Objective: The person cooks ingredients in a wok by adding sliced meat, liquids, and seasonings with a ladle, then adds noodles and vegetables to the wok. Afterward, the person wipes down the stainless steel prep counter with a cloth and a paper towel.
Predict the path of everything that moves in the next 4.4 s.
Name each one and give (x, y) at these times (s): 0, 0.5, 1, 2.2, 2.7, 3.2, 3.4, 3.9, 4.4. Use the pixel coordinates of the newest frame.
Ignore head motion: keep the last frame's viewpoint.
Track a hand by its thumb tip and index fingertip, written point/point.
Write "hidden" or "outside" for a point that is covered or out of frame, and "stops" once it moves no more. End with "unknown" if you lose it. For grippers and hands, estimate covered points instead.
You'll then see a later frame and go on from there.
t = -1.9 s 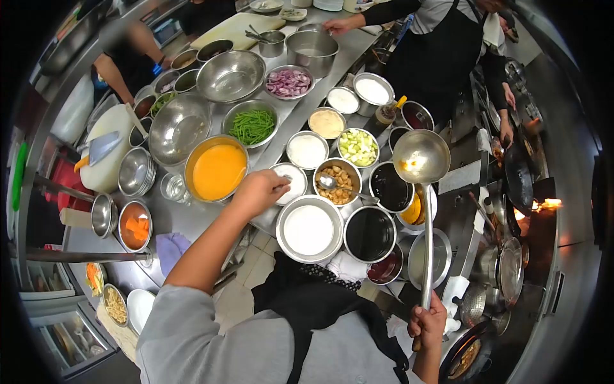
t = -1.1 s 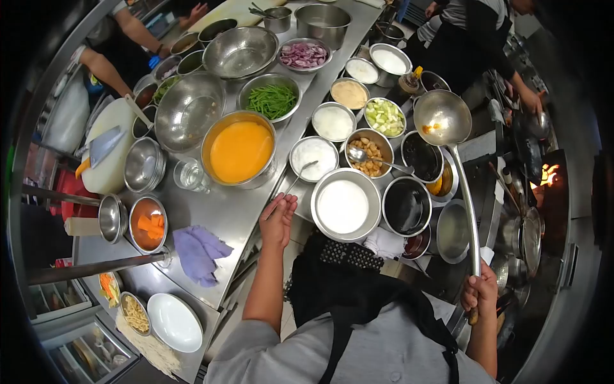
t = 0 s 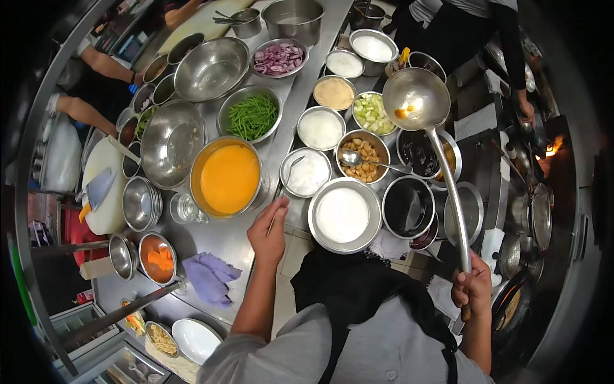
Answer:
long steel ladle with wooden grip: (443, 161) (445, 159) (438, 159) (442, 153) (438, 153) (433, 142) (427, 133) (441, 128) (437, 127)
small metal seasoning spoon: (293, 165) (330, 133) (324, 133) (348, 96) (350, 98) (355, 81) (349, 72) (355, 64) (344, 63)
left hand: (277, 210)/(276, 198) (327, 140)/(323, 137) (303, 132)/(308, 134) (349, 103)/(346, 100) (345, 102)/(340, 100) (333, 76)/(337, 79) (340, 71)/(341, 73) (352, 66)/(349, 64) (329, 59)/(332, 62)
right hand: (460, 276)/(459, 244) (461, 270)/(461, 238) (457, 272)/(455, 239) (455, 259)/(452, 230) (452, 260)/(448, 232) (451, 245)/(446, 218) (447, 237)/(440, 209) (456, 230)/(451, 202) (454, 228)/(448, 201)

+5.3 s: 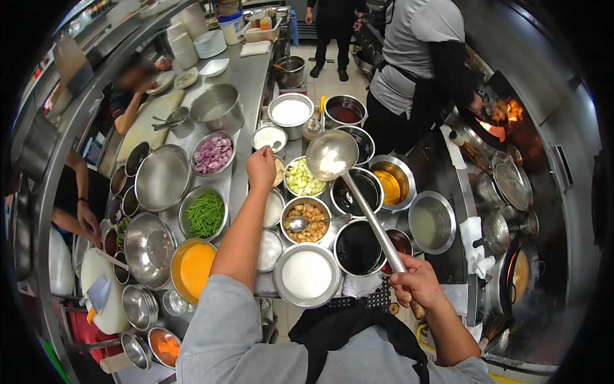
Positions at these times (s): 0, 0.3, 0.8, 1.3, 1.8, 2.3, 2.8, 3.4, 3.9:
long steel ladle with wooden grip: (358, 195) (359, 196) (400, 219) (522, 267) (509, 229) (519, 227) (553, 279) (548, 299) (551, 294)
small metal seasoning spoon: (273, 147) (273, 146) (216, 236) (280, 191) (274, 175) (248, 212) hidden hidden hidden
left hand: (270, 149)/(269, 148) (262, 146)/(264, 146) (226, 229)/(224, 228) (280, 194)/(276, 189) (272, 187)/(270, 182) (259, 203)/(257, 202) (300, 192)/(266, 171) (480, 276)/(489, 254) (490, 290)/(502, 266)
right hand: (395, 279)/(386, 255) (395, 280)/(386, 260) (412, 279)/(399, 259) (490, 312)/(488, 294) (490, 306)/(490, 289) (504, 308)/(505, 293) (537, 315)/(536, 310) (524, 314)/(523, 314) (524, 321)/(529, 313)

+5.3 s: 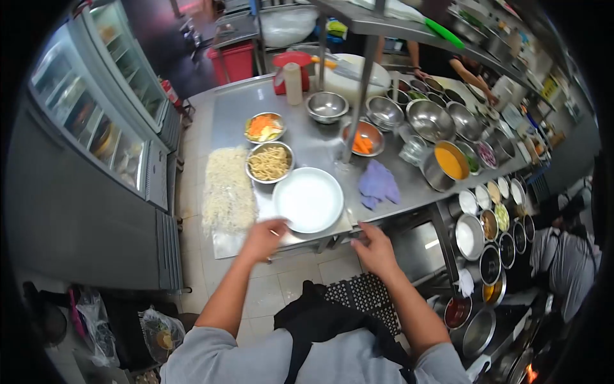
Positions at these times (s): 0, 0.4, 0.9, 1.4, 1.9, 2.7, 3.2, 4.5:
sheet of dried thin noodles: (228, 189) (228, 189) (222, 197) (227, 199) (413, 261) outside outside outside
left hand: (283, 232)/(283, 225) (213, 196)/(202, 196) (208, 200)/(208, 196) (210, 219)/(211, 204) (392, 270)/(397, 254) (529, 379)/outside outside outside
right hand: (357, 242)/(363, 222) (294, 177)/(288, 166) (259, 185)/(258, 172) (254, 194)/(254, 194) (433, 270)/(431, 264) outside unknown

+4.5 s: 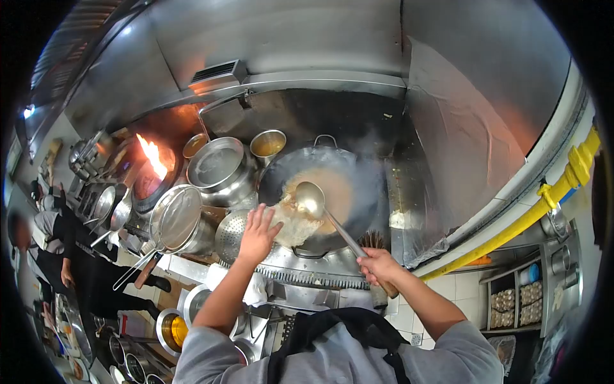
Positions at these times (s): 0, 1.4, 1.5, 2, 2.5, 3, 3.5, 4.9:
long steel ladle with wooden grip: (334, 223) (327, 213) (329, 207) (347, 206) (342, 218) (333, 231) (332, 230) (337, 204)
sheet of dried thin noodles: (294, 221) (314, 213) (316, 214) (319, 210) (315, 222) (302, 220) hidden hidden
left hand: (275, 227)/(283, 219) (304, 223)/(309, 221) (303, 225)/(309, 222) (310, 224)/(310, 222) (322, 246)/(312, 243) (327, 257)/(315, 260) (327, 264)/(317, 267) (317, 282)/(309, 259)
right hand: (358, 256)/(356, 254) (351, 245)/(351, 230) (349, 242)/(349, 228) (365, 242)/(368, 228) (361, 256)/(363, 238) (364, 271)/(363, 248) (359, 268)/(361, 246) (358, 240)/(358, 225)

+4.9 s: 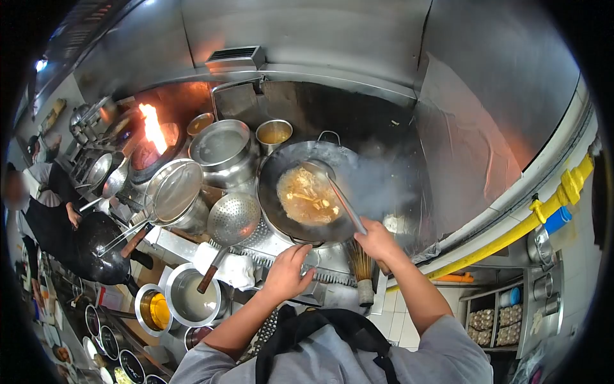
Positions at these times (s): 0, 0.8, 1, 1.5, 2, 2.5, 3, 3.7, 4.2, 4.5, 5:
long steel ladle with wooden grip: (342, 198) (328, 217) (329, 212) (349, 209) (333, 209) (356, 227) (344, 234) (348, 209) (328, 207) stops
left hand: (313, 270)/(309, 246) (317, 289)/(317, 271) (314, 290)/(315, 274) (306, 296)/(305, 283) (303, 301)/(303, 289) (306, 304)/(305, 294) (325, 305)/(324, 295) (319, 327)/(318, 318) (274, 329)/(275, 319) (266, 329)/(268, 319) (251, 338)/(253, 328)
right hand: (357, 235)/(359, 221) (355, 259)/(357, 240) (348, 244)/(344, 236) (356, 238)/(355, 238) (352, 243)/(353, 234) (369, 255)/(369, 236) (371, 272)/(369, 255) (371, 251)/(373, 232) (346, 248)/(346, 228) (350, 253)/(353, 231) (336, 267)/(343, 239)

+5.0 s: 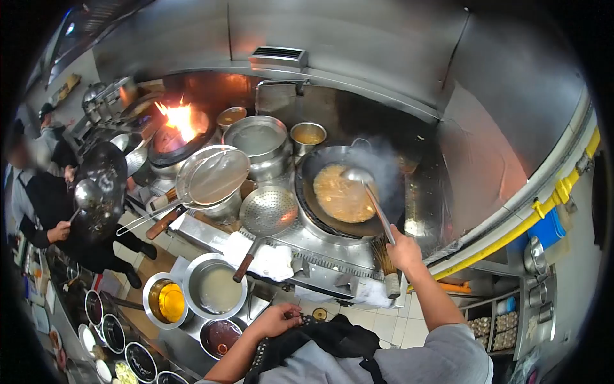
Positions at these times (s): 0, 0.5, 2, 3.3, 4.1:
long steel ladle with wooden grip: (375, 203) (264, 219) (349, 247) stops
left hand: (299, 321)/(300, 311) (271, 330)/(271, 317) (388, 329)/(389, 319) (395, 328)/(392, 319) (389, 337)/(383, 330)
right hand: (386, 248)/(392, 225) (256, 246)/(263, 241) (354, 317)/(351, 312) (354, 321)/(351, 318) (350, 324)/(347, 314)

